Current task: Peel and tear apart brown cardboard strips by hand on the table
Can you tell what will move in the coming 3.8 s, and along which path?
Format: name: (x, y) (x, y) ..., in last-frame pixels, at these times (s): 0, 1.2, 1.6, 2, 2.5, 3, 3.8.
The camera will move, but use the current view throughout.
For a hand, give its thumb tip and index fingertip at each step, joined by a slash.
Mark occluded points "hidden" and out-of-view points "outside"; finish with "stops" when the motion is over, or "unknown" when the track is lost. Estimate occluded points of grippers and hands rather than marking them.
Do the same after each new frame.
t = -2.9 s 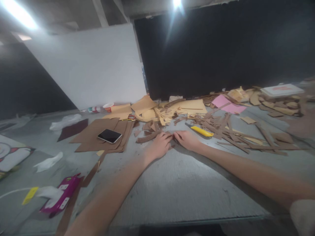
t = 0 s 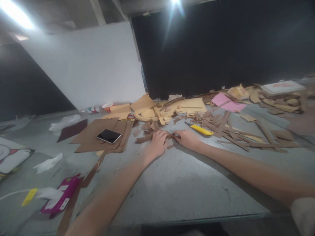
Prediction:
left hand: (166, 139)/(170, 137) (166, 138)/(170, 134) (170, 136)/(170, 138) (169, 136)/(169, 139) (170, 137)/(170, 141) (170, 138)/(170, 141) (172, 140)/(172, 142)

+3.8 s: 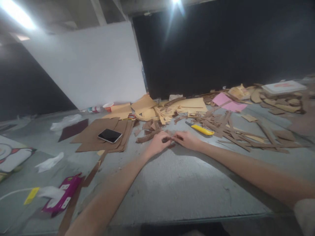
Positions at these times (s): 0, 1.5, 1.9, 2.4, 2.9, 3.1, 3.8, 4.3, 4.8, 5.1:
left hand: (173, 140)/(173, 141) (168, 141)/(173, 139) (167, 140)/(172, 142) (168, 142)/(172, 143) (168, 143)/(171, 144) (168, 143)/(172, 143) (173, 144)/(173, 142) (172, 144)/(174, 141) stops
right hand: (173, 138)/(174, 141) (174, 139)/(174, 142) (175, 136)/(174, 139) (174, 136)/(176, 138) (173, 135)/(176, 138) (174, 136)/(177, 138) (177, 133)/(181, 141) (177, 137)/(184, 144) (176, 133)/(175, 136) (175, 137)/(174, 139)

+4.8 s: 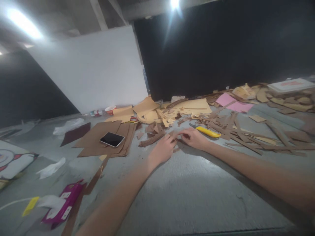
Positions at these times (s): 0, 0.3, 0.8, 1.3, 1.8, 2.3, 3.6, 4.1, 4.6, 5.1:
left hand: (174, 147)/(178, 144) (174, 147)/(178, 143) (174, 147)/(178, 143) (173, 145)/(179, 141) (172, 144)/(178, 140) (174, 145)/(178, 144) (173, 145)/(179, 142) (175, 139)/(174, 143) stops
right hand: (181, 136)/(179, 138) (179, 139)/(178, 142) (179, 139)/(180, 142) (180, 138)/(177, 140) (185, 143)/(178, 147) (181, 135)/(180, 139) (177, 136)/(181, 139) (177, 137)/(179, 140) (176, 139)/(178, 141) (176, 140)/(178, 143)

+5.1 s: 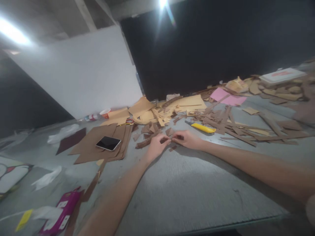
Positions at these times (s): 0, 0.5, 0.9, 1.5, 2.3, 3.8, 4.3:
left hand: (171, 140)/(170, 141) (170, 141)/(174, 138) (169, 143)/(176, 140) (168, 143)/(176, 137) (171, 144)/(178, 139) stops
right hand: (172, 139)/(174, 142) (173, 138)/(176, 140) (175, 136)/(177, 138) (175, 135)/(177, 136) (175, 135)/(177, 136) (180, 138)/(179, 141) (176, 136)/(176, 138)

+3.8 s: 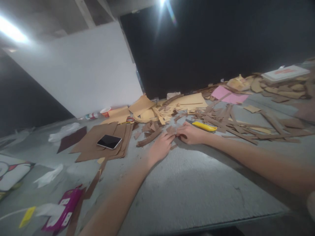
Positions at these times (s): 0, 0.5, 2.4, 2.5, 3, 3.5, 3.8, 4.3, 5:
left hand: (171, 142)/(177, 137) (171, 142)/(176, 138) (169, 141)/(176, 138) (169, 141)/(176, 138) (173, 138)/(172, 138) (174, 141)/(172, 146) (174, 141)/(172, 147) (172, 138)/(169, 143) (170, 136)/(169, 141)
right hand: (181, 136)/(180, 140) (177, 135)/(177, 137) (176, 138)/(176, 141) (176, 139)/(176, 141) (174, 136)/(175, 139) (171, 138)/(174, 142) (172, 139)/(174, 142) (172, 134)/(175, 140) (173, 133)/(172, 134)

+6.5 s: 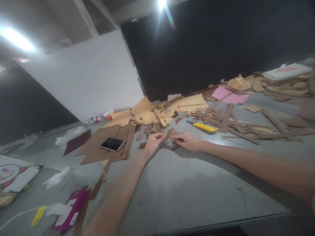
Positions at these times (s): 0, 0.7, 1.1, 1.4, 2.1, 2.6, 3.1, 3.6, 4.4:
left hand: (168, 136)/(167, 137) (164, 133)/(165, 135) (171, 138)/(170, 140) (173, 140)/(171, 143) (174, 140)/(172, 143) (171, 138)/(171, 139) (163, 136)/(165, 133) (167, 137)/(169, 131) (172, 139)/(174, 137)
right hand: (175, 141)/(166, 139) (177, 139)/(169, 138) (173, 139)/(173, 142) (172, 141)/(174, 144) (174, 137)/(177, 141) (173, 137)/(175, 139) (173, 137)/(172, 138) (175, 131)/(174, 134) (175, 132)/(175, 133)

